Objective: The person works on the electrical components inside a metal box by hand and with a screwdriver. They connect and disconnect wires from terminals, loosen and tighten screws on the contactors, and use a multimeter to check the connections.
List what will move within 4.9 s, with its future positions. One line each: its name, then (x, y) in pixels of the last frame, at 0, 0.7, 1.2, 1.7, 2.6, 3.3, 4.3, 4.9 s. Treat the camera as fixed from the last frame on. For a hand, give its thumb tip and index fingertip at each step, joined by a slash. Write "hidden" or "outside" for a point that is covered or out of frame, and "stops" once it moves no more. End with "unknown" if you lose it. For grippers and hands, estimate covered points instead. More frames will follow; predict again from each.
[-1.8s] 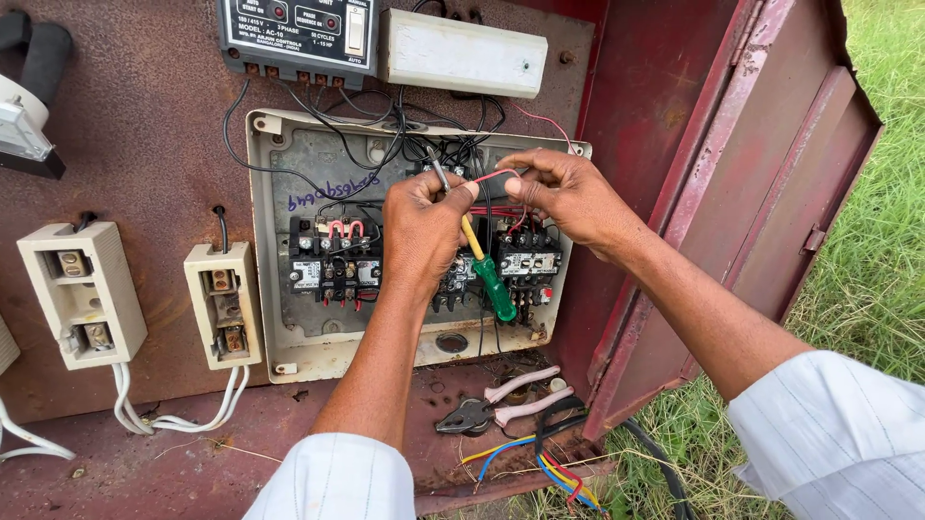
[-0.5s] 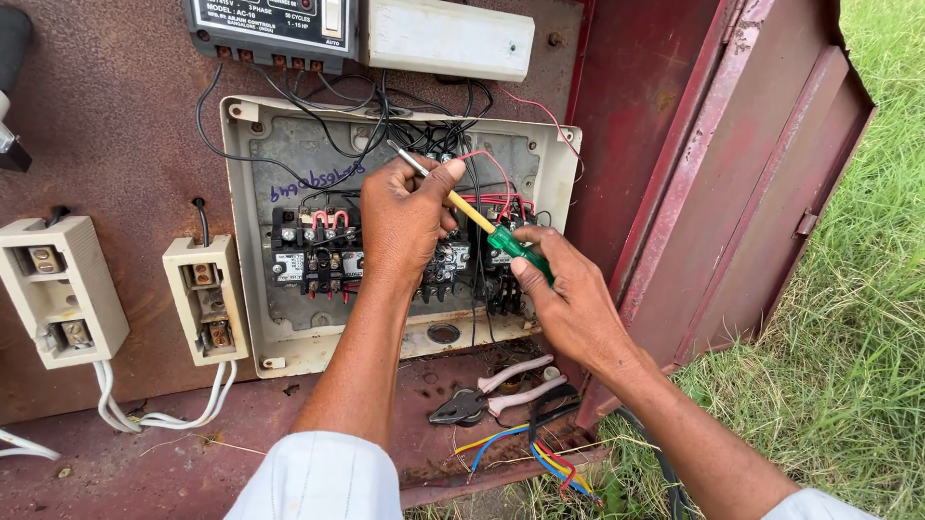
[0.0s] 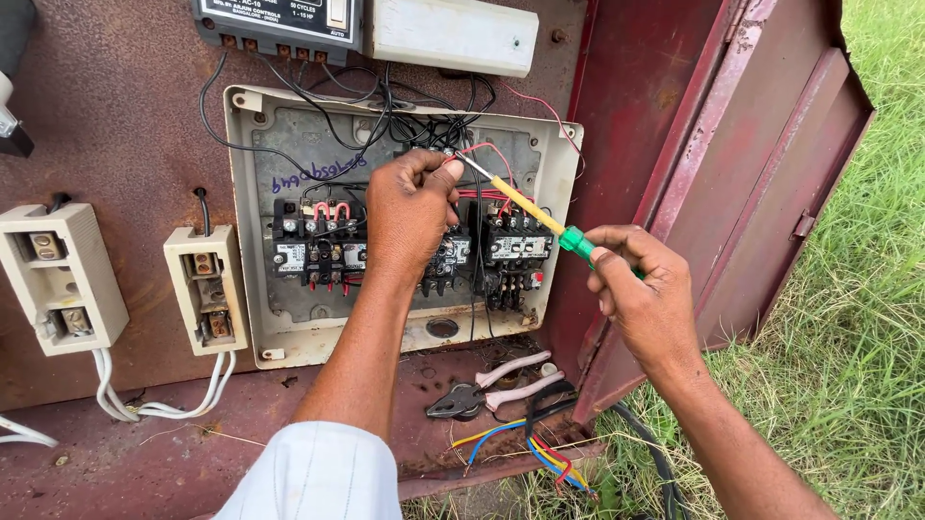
green-handled screwdriver with yellow shaft: (556, 231) (587, 267) (581, 276) (586, 279) (591, 273) (569, 275) (574, 267) (584, 269)
left hand: (456, 165)/(456, 160) (456, 186)/(454, 153) (461, 189)/(467, 180) (460, 192)/(467, 182) (591, 279)/(576, 260) (563, 277)/(556, 258) (504, 215)/(515, 191) (474, 194)/(491, 170)
right hand: (600, 252)/(583, 241) (625, 285)/(629, 272) (615, 300)/(619, 285) (616, 304)/(623, 288) (691, 242)/(628, 298) (582, 276)/(599, 276) (590, 296)/(613, 267) (597, 293)/(617, 273)

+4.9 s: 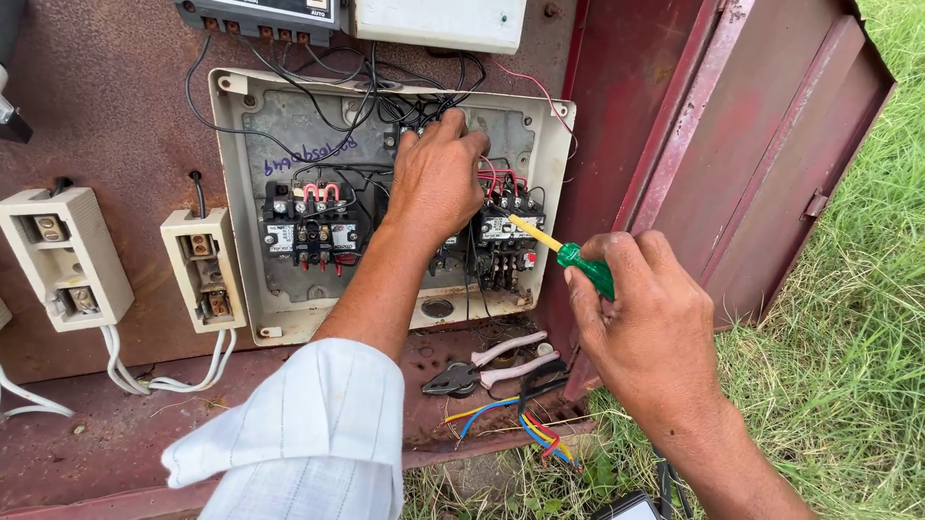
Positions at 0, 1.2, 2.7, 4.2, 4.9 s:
green-handled screwdriver with yellow shaft: (559, 248) (552, 258) (544, 327) (501, 319) (522, 315)
thin black wire: (478, 274) (478, 274) (478, 274) (455, 255) (467, 258)
left hand: (463, 176)/(480, 152) (472, 292)/(485, 260) (447, 404)/(450, 404) (464, 318)/(465, 300) (467, 330)/(468, 297)
right hand: (572, 273)/(593, 253) (568, 290)/(577, 265) (535, 358)/(522, 330) (485, 332)/(479, 313) (503, 328)/(500, 300)

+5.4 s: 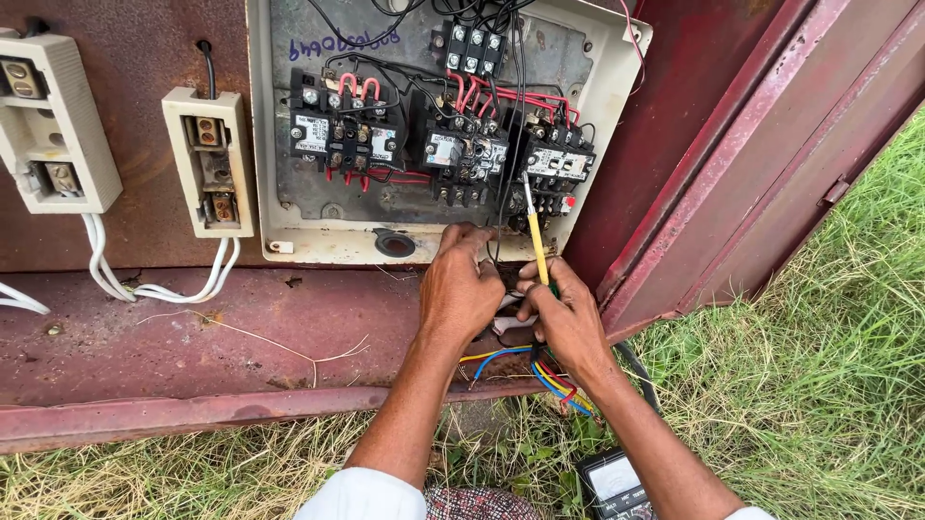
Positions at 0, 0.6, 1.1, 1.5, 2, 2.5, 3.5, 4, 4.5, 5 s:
green-handled screwdriver with yellow shaft: (542, 269) (496, 322) (450, 334) (450, 334) (448, 329) (448, 321) (470, 288) (456, 323) (494, 348) (642, 248)
left hand: (483, 265)/(489, 233) (486, 290)/(512, 302) (432, 299)/(457, 315) (433, 288)/(449, 309) (426, 281)/(442, 298) (428, 277)/(442, 294) (439, 308)/(436, 303) (435, 350)/(445, 325) (477, 358)/(491, 342) (507, 323)/(514, 280)
right hand: (530, 285)/(521, 277) (505, 348)/(493, 324) (472, 378)/(482, 393) (470, 373)/(475, 409) (461, 365)/(467, 383) (461, 364)/(464, 386) (502, 300)/(502, 255) (493, 342)/(499, 309) (528, 359)/(528, 335) (689, 248)/(719, 251)

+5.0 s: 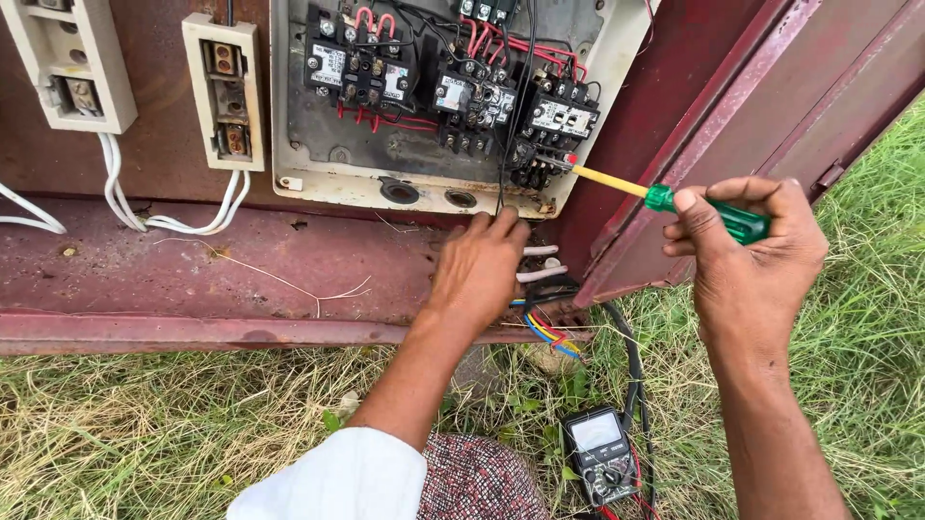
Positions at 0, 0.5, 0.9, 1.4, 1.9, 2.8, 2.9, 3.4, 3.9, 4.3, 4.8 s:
green-handled screwdriver with yellow shaft: (643, 192) (650, 214) (630, 229) (616, 238) (595, 255) (590, 260) (613, 254) (619, 232) (623, 233) (620, 220) (616, 217)
left hand: (508, 271)/(517, 230) (507, 260)/(523, 237) (506, 246)/(508, 235) (496, 240)/(504, 219) (504, 231)/(508, 214) (497, 208)/(498, 200) (492, 203)/(495, 194) (508, 222)/(520, 203) (495, 213)/(496, 202) (499, 199)/(504, 187) (505, 184)/(511, 175)
right hand: (687, 192)/(715, 196) (701, 219)/(719, 220) (681, 237)/(698, 234) (662, 244)/(680, 243) (640, 255)/(660, 249) (631, 265)/(631, 257) (660, 261)/(661, 255) (666, 246)/(672, 243) (671, 244)/(674, 243) (666, 232)/(671, 230) (662, 232)/(668, 229)

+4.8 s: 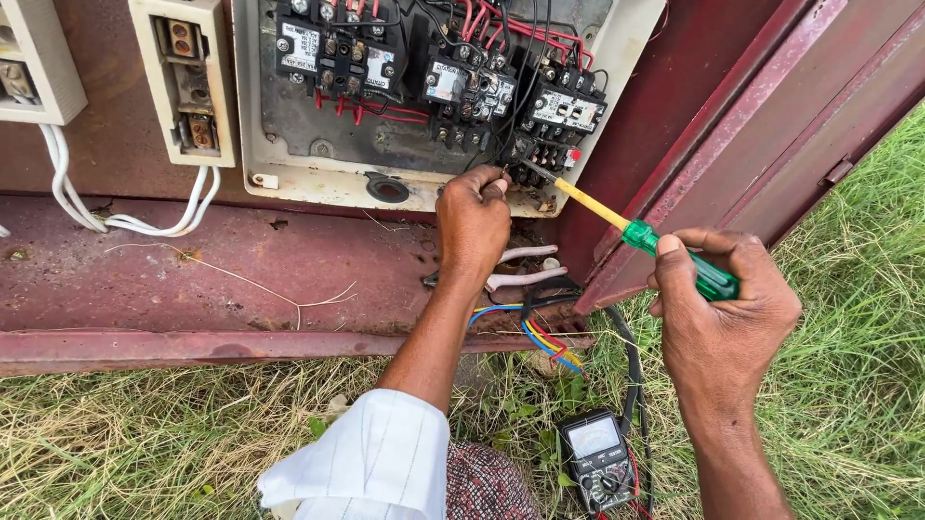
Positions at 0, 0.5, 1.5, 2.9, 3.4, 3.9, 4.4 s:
green-handled screwdriver with yellow shaft: (622, 224) (622, 227) (604, 220) (605, 223) (598, 225) (633, 222) (611, 234)
left hand: (499, 181)/(505, 171) (503, 178)/(506, 169) (506, 184)/(509, 163) (516, 189)/(516, 161) (515, 185)/(519, 175) (513, 191)/(517, 184) (542, 176)/(539, 169)
right hand: (672, 242)/(678, 239) (667, 246)/(675, 243) (647, 229)/(666, 231) (649, 227)/(666, 242) (609, 247)/(640, 243) (678, 269)/(692, 254) (652, 272)/(658, 264)

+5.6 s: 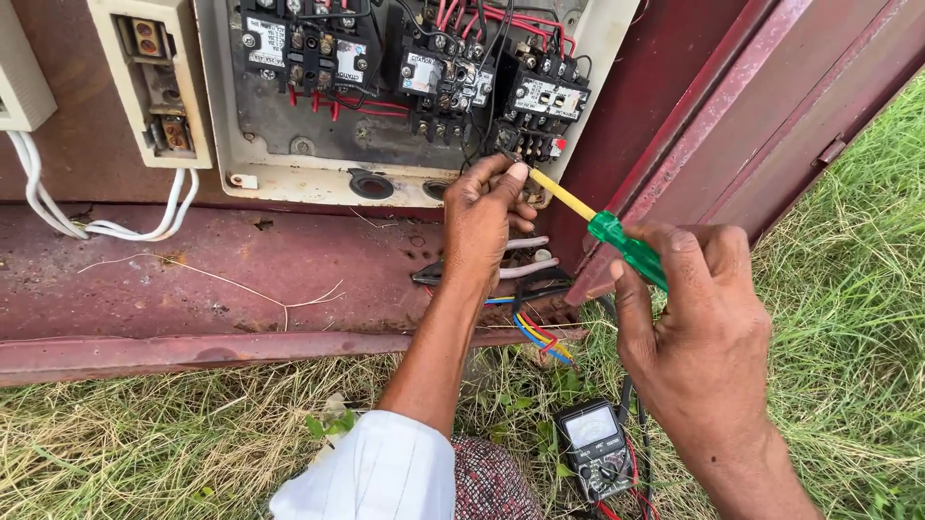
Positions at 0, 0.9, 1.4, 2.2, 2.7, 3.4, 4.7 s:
left hand: (520, 168)/(520, 157) (483, 170)/(488, 165) (488, 162)/(492, 160) (486, 161)/(491, 159) (491, 161)/(492, 159) (491, 167)/(495, 157) (490, 155)/(495, 156)
right hand: (610, 261)/(639, 227) (631, 229)/(652, 216) (633, 227)/(651, 217) (619, 244)/(647, 218) (620, 245)/(648, 225) (616, 256)/(635, 231) (596, 243)/(634, 243)

